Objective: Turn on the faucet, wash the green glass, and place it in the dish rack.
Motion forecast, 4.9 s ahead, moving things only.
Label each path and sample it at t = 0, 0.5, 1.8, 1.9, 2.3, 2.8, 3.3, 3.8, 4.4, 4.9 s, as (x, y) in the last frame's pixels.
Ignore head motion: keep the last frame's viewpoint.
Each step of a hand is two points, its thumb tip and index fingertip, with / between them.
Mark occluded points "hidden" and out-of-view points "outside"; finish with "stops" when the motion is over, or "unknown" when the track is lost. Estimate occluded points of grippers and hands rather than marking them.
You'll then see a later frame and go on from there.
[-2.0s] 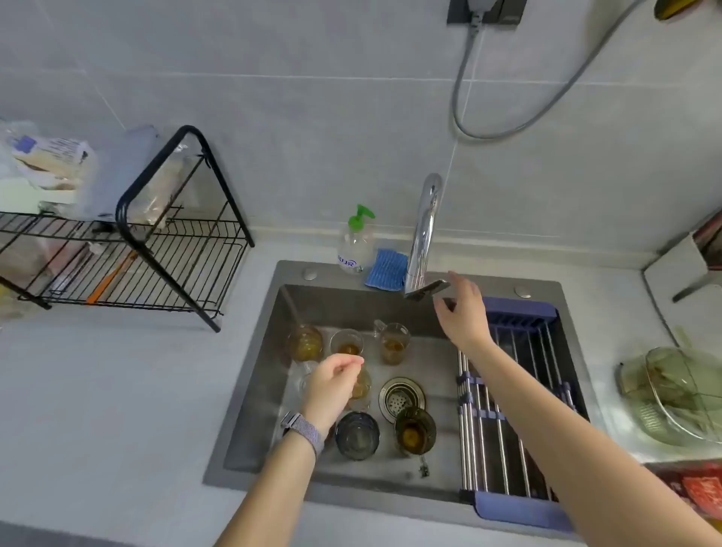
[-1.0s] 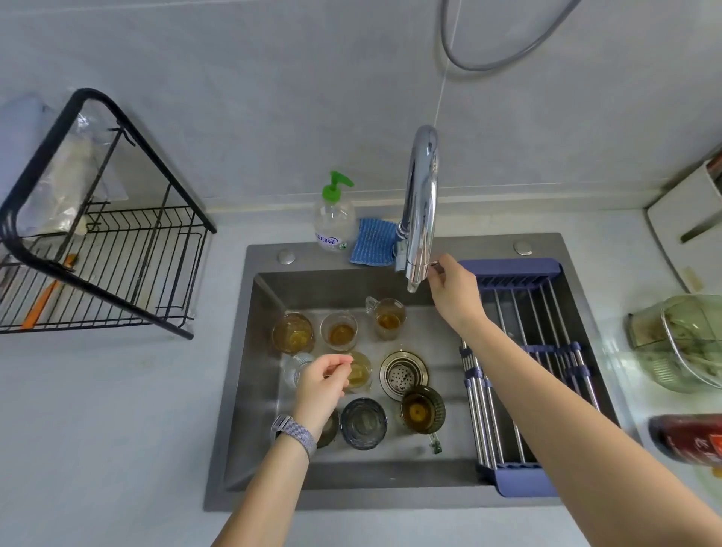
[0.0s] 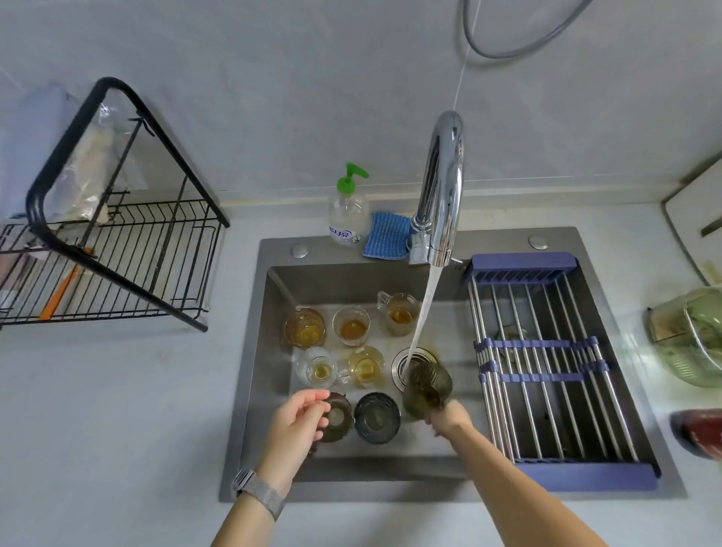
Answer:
green ribbed glass mug: (426, 387) (424, 347) (407, 356) (407, 357) (399, 316) (391, 323) (397, 329) (391, 332) (396, 339) (406, 350)
left hand: (320, 406)/(330, 396) (340, 393)/(349, 384) (423, 381)/(405, 352) (416, 393)/(396, 335) (414, 342)/(388, 292) (383, 296)/(398, 314) (396, 297)/(409, 316) (378, 311)/(379, 302) (395, 306)/(399, 313) (397, 311)/(398, 314)
right hand: (432, 416)/(432, 422) (435, 354)/(439, 361) (437, 341)/(431, 346) (416, 343)/(421, 354) (392, 330)/(377, 315) (400, 372)/(396, 347) (393, 381)/(383, 353) (387, 365)/(393, 368) (385, 401)/(383, 373) (427, 411)/(422, 373)

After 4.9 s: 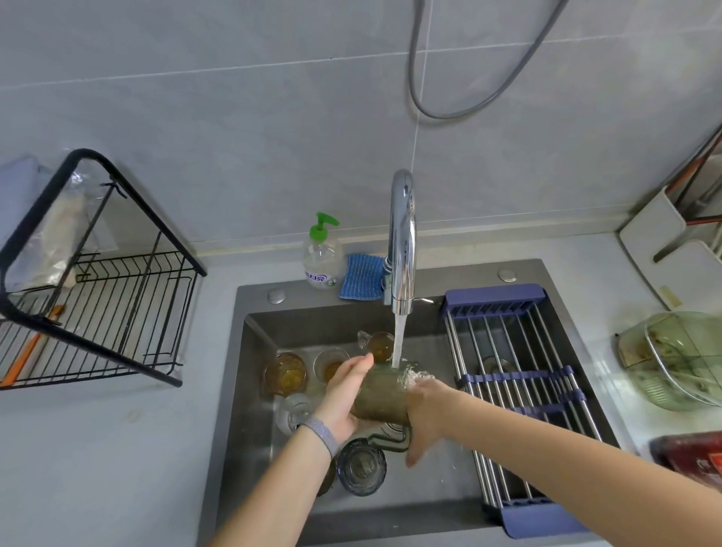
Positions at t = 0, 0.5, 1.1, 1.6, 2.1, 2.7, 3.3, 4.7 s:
green ribbed glass mug: (384, 394) (368, 391) (375, 377) (368, 374) (392, 396) (403, 397) (388, 381) (400, 398)
left hand: (373, 354)/(375, 356) (360, 354)/(362, 353) (350, 350)/(358, 358) (342, 352)/(361, 361) (365, 375)/(370, 360) (389, 363)/(382, 349) (386, 378)/(386, 359) (405, 384)/(417, 397)
right hand: (408, 458)/(402, 416) (348, 437)/(343, 417) (359, 409)/(379, 423) (374, 379)/(391, 384) (374, 384)/(391, 384) (385, 395)/(404, 375) (428, 360)/(396, 370) (388, 386)/(400, 367)

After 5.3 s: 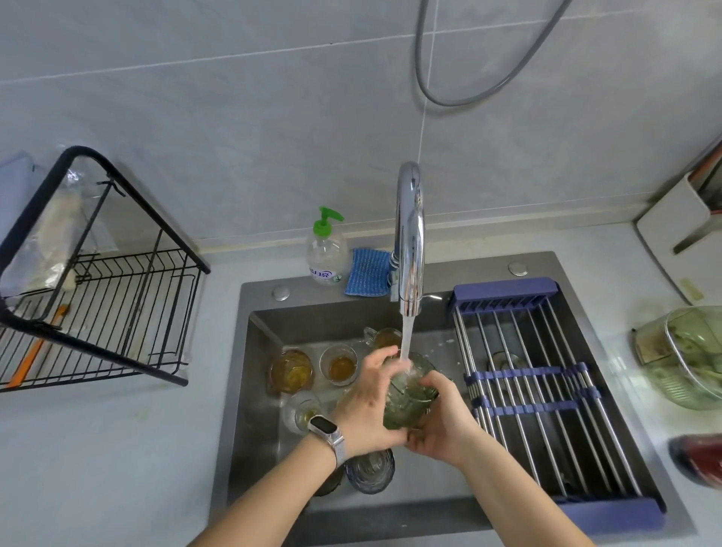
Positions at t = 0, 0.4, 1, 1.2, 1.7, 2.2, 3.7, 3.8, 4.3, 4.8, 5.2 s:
green ribbed glass mug: (408, 394) (408, 401) (389, 378) (391, 385) (386, 383) (390, 382) (385, 371) (381, 377) (383, 386) stops
left hand: (410, 428)/(409, 360) (406, 439)/(404, 368) (390, 381)/(375, 349) (382, 376)/(375, 350) (366, 351)/(365, 342) (381, 357)/(364, 345) (370, 358)/(372, 356) (372, 363)/(372, 356) (386, 365)/(382, 355) (379, 364)/(377, 357) (376, 360)/(370, 357)
right hand: (413, 384)/(396, 393) (412, 417)/(431, 432) (404, 392)/(402, 382) (403, 394)/(409, 387) (395, 398)/(390, 385) (406, 375)/(412, 389) (401, 372)/(409, 350) (386, 381)/(396, 384) (402, 442)/(407, 413) (364, 431)/(359, 412) (422, 412)/(402, 392)

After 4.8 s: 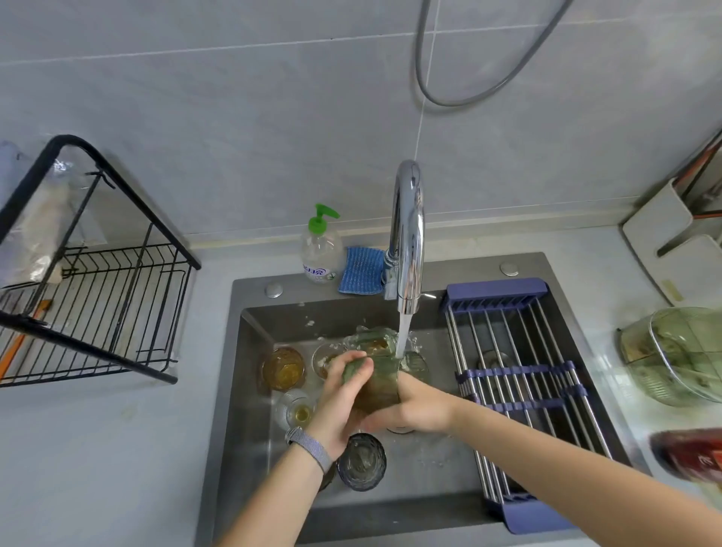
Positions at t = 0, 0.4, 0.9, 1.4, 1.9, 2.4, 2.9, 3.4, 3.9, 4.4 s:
green ribbed glass mug: (375, 381) (372, 381) (383, 361) (387, 377) (392, 369) (398, 377) (388, 371) (393, 378) (386, 375) (390, 381)
left hand: (373, 362)/(371, 355) (371, 358)/(364, 355) (360, 340)/(372, 351) (372, 363)/(364, 351) (401, 353)/(374, 333) (390, 337)/(370, 339) (419, 348)/(380, 348) (406, 363)/(374, 351) (389, 351)/(383, 357) (396, 359)/(375, 335)
right hand: (358, 429)/(353, 410) (415, 409)/(396, 390) (369, 383)/(397, 334) (410, 342)/(381, 357) (415, 331)/(403, 368) (434, 337)/(393, 353) (428, 340)/(400, 368) (429, 343)/(403, 362) (411, 342)/(391, 362) (418, 349)/(382, 354)

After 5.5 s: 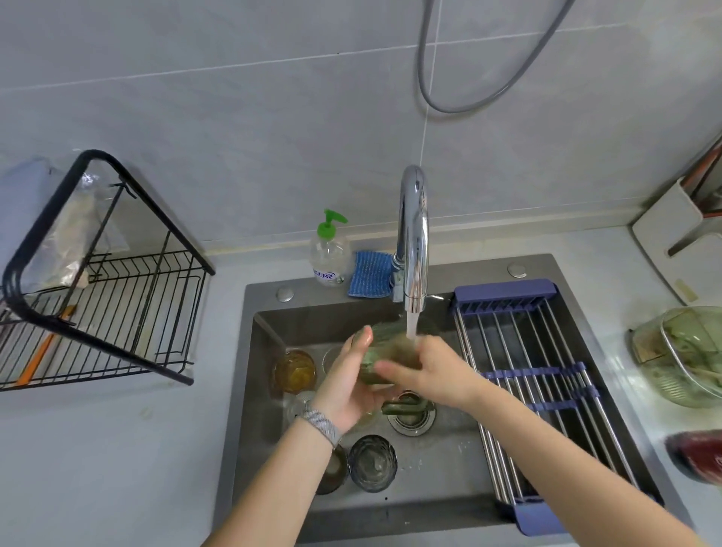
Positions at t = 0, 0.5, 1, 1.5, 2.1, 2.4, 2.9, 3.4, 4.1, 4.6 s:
green ribbed glass mug: (390, 360) (401, 364) (388, 367) (384, 366) (393, 368) (404, 369) (398, 402) (406, 382) (402, 384) (399, 386)
left hand: (377, 329)/(390, 334) (388, 323)/(388, 326) (375, 330)/(382, 336) (366, 329)/(377, 339) (363, 346)/(393, 357) (372, 351)/(389, 353) (372, 343)/(381, 356) (413, 367)/(405, 353) (417, 367)/(393, 352) (415, 360)/(380, 337)
right hand: (371, 367)/(371, 362) (399, 435)/(399, 372) (365, 401)/(355, 377) (377, 429)/(364, 376) (397, 398)/(400, 376) (404, 400)/(420, 403) (402, 381)/(404, 398) (433, 352)/(425, 376) (421, 351)/(408, 361) (420, 344)/(403, 365)

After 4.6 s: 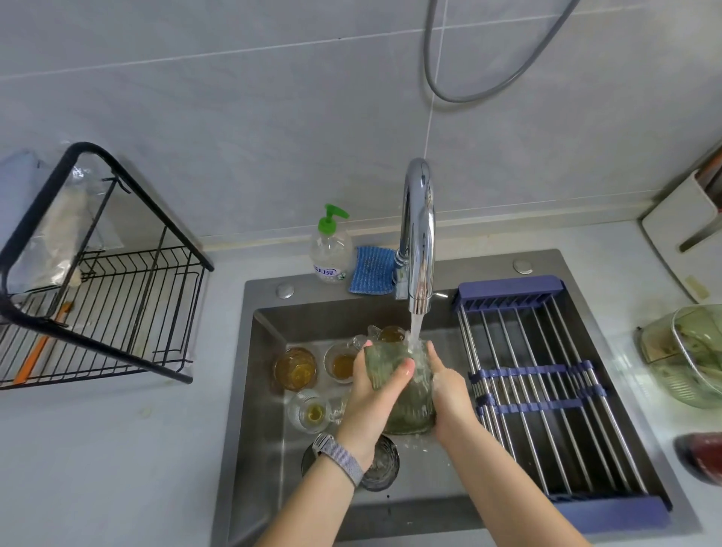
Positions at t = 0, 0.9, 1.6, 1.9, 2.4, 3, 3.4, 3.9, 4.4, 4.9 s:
green ribbed glass mug: (402, 387) (418, 386) (417, 378) (418, 394) (387, 379) (382, 373) (397, 377) (432, 393) (411, 396) (407, 371)
left hand: (419, 362)/(382, 337) (438, 388)/(402, 327) (438, 368)/(396, 314) (432, 432)/(432, 349) (382, 357)/(377, 342) (355, 340)/(376, 356) (390, 352)/(385, 346) (416, 343)/(394, 333) (428, 372)/(417, 362) (393, 389)/(391, 345)
right hand: (424, 344)/(406, 365) (446, 342)/(404, 355) (435, 336)/(404, 350) (422, 395)/(405, 380) (401, 386)/(391, 377) (405, 379)/(397, 374) (402, 347)/(387, 353) (438, 360)/(404, 372) (420, 363)/(409, 364) (419, 342)/(418, 363)

